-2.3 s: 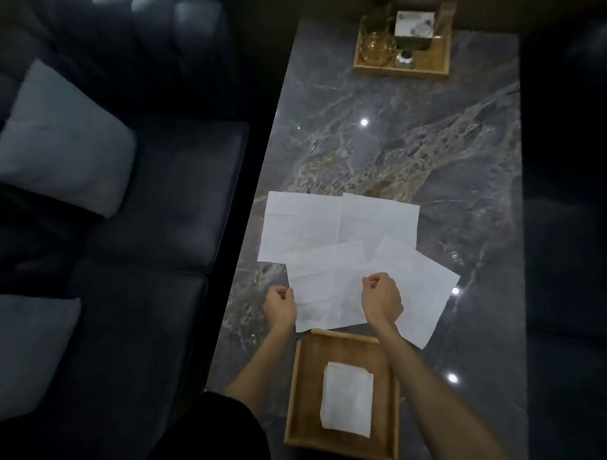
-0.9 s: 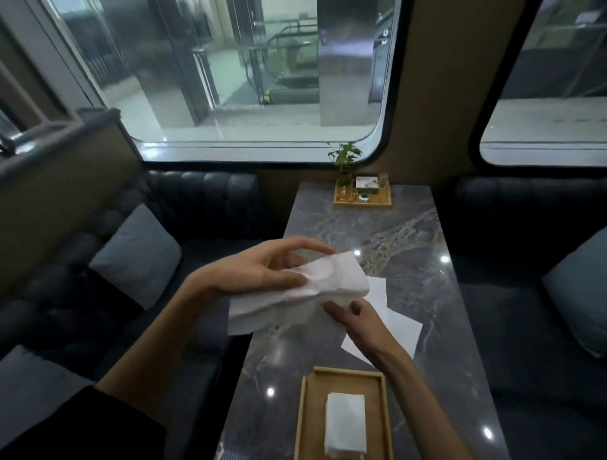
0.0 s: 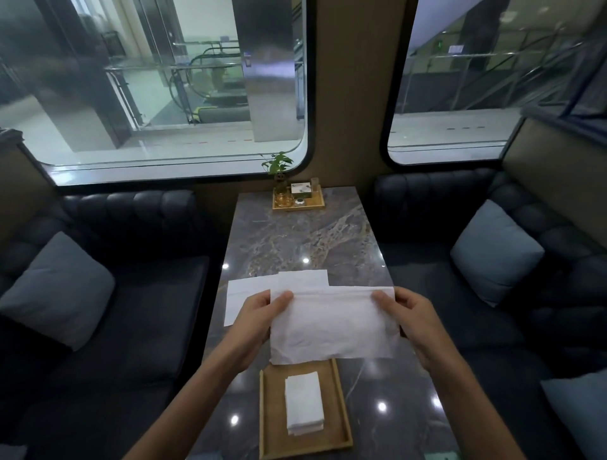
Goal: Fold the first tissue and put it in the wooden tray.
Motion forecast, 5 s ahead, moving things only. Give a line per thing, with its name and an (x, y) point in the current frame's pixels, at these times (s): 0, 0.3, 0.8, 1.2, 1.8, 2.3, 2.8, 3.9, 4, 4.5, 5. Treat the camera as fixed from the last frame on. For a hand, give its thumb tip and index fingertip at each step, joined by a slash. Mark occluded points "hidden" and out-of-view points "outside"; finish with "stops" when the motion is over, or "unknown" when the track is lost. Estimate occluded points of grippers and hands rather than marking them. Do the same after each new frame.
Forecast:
white paper tissue: (334, 324) (326, 323) (325, 296) (325, 289) (333, 265) (302, 246) (315, 239) (314, 226) (317, 231) (321, 230) (314, 266)
left hand: (291, 292)/(301, 298) (278, 295)/(282, 312) (264, 297)/(283, 287) (261, 273)/(279, 273) (305, 259)/(307, 233) (283, 227)/(290, 226) (275, 215)/(288, 205) (287, 220)/(292, 210) (286, 216)/(293, 210) (285, 212)/(291, 206) (302, 253)/(303, 249)
right hand: (376, 292)/(371, 295) (369, 295)/(365, 297) (372, 279)/(371, 274) (384, 265)/(372, 267) (313, 237)/(289, 208) (320, 226)/(314, 219) (336, 211)/(328, 209) (328, 214)/(324, 200) (331, 214)/(324, 208) (343, 215)/(333, 222) (319, 238)/(307, 217)

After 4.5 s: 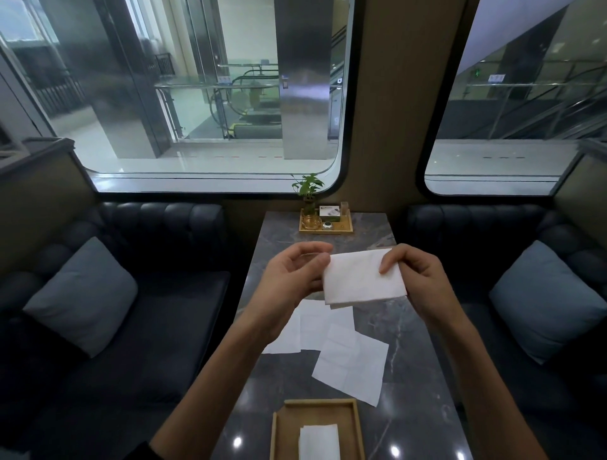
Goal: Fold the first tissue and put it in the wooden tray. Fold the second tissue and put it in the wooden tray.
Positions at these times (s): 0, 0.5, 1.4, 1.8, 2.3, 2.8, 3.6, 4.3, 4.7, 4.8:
white paper tissue: (363, 278) (349, 316) (324, 456) (321, 453) (320, 451) stops
white paper tissue: (351, 364) (351, 364) (351, 364) (351, 364) (351, 364) (351, 364) (351, 364) (352, 364) (320, 331) (316, 316)
left hand: (324, 255)/(331, 247) (337, 300)/(338, 294) (312, 459)/(311, 459) (309, 455)/(307, 458) (305, 446)/(298, 443) (303, 451)/(308, 442) (316, 378)/(314, 386) (323, 365)/(324, 366) (320, 306)/(324, 297) (317, 294)/(325, 284)
right hand: (389, 260)/(379, 271) (358, 284)/(346, 258) outside/(339, 458) (331, 453)/(334, 446) (334, 457)/(335, 437) (340, 452)/(336, 441) (376, 394)/(373, 400) (373, 374)/(373, 379) (362, 354)/(364, 348) (349, 327)/(354, 319)

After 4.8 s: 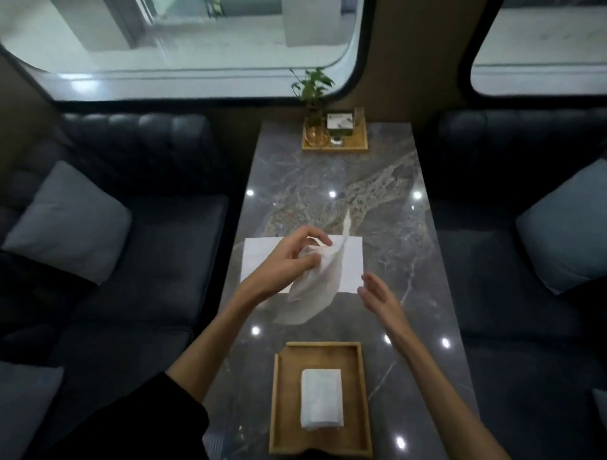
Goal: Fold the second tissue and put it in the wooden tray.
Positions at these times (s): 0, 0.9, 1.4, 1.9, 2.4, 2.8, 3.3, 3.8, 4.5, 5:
white paper tissue: (318, 278) (371, 325) (406, 335) (459, 308) (402, 257) (401, 214) (389, 207) (387, 212) (423, 214) (415, 190)
left hand: (319, 258)/(330, 245) (275, 334)/(294, 310) (311, 352)/(324, 283) (271, 274)/(300, 240) (241, 233)/(302, 233) (212, 163)/(275, 160) (364, 193)/(374, 184) (341, 182)/(363, 169) (373, 193)/(380, 151) (378, 182)/(378, 118)
right hand: (358, 287)/(364, 272) (455, 311)/(435, 281) (556, 370)/(529, 306) outside outside (575, 150)/(588, 114) (474, 26)/outside (434, 185)/(420, 172) (494, 156)/(508, 185) (465, 189)/(447, 146)

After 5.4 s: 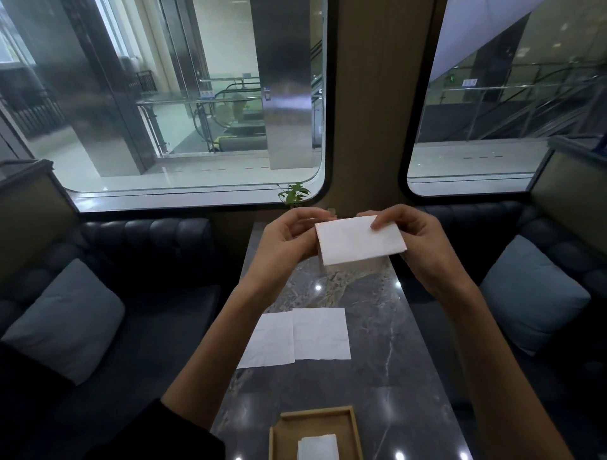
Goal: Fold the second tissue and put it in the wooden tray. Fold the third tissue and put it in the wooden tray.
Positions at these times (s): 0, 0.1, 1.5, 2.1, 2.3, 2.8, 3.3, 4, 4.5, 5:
white paper tissue: (359, 242) (357, 243) (328, 353) outside outside (319, 459) stops
white paper tissue: (322, 334) (322, 334) (322, 334) (322, 334) (322, 334) (322, 334) (322, 334) (327, 327) (322, 342) (293, 298)
left hand: (324, 227)/(329, 216) (319, 229)/(328, 219) (311, 339)/(319, 345) outside outside (290, 438)/(291, 457) (288, 331)/(287, 339) (303, 334)/(299, 347) (320, 330)/(315, 326) (276, 279)/(276, 266)
right hand: (374, 229)/(372, 228) (373, 231)/(370, 233) (341, 342)/(342, 328) outside (331, 459)/(334, 452) (337, 433)/(343, 433) (344, 329)/(343, 332) (337, 331)/(340, 330) (341, 361)/(346, 368) (314, 306)/(306, 305)

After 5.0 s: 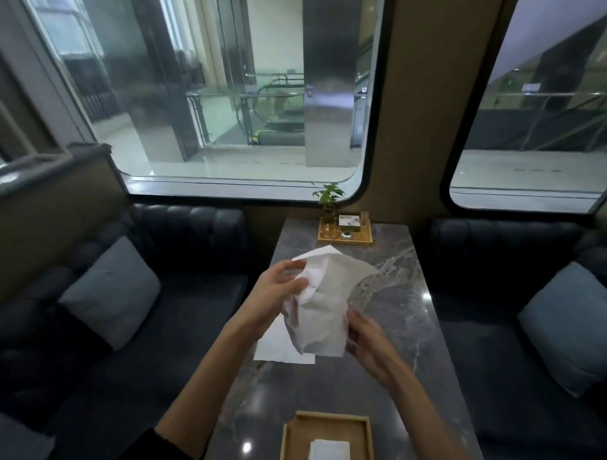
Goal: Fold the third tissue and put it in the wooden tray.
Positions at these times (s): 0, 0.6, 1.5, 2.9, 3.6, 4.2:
white paper tissue: (322, 301) (342, 327) (394, 343) (399, 285) (399, 280) (419, 270)
left hand: (309, 281)/(310, 267) (301, 305)/(275, 266) (338, 313)/(335, 297) (390, 259)/(398, 261) (362, 243)/(377, 237) (390, 255)/(390, 235)
right hand: (343, 311)/(335, 309) (386, 324)/(381, 319) (458, 320)/(449, 302) (423, 221)/(410, 194) (426, 246)/(418, 250) (442, 240)/(437, 247)

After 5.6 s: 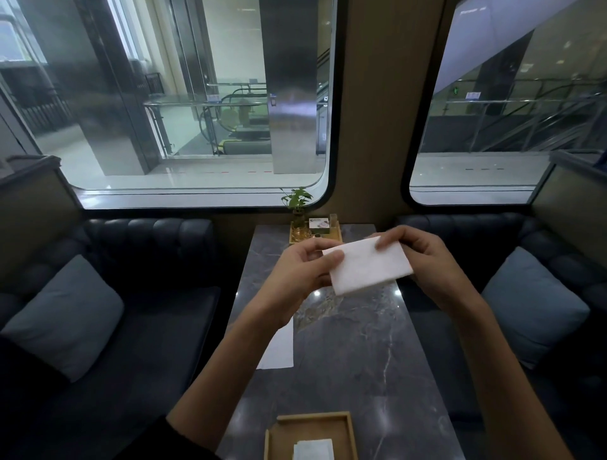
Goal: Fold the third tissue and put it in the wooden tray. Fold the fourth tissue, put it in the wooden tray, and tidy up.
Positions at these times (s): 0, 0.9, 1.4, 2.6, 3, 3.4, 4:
white paper tissue: (368, 266) (319, 396) outside outside outside stops
white paper tissue: (280, 349) (280, 349) (280, 349) (280, 349) (280, 349) (280, 349) (257, 283)
left hand: (339, 251)/(344, 247) (303, 392)/(305, 392) outside outside (255, 387)/(258, 401) (241, 357)/(240, 363) (250, 329)/(247, 327)
right hand: (385, 243)/(377, 247) (325, 395)/(322, 388) outside (332, 450)/(327, 459) (307, 380)/(307, 384) (283, 349)/(283, 351) (272, 350)/(272, 348)

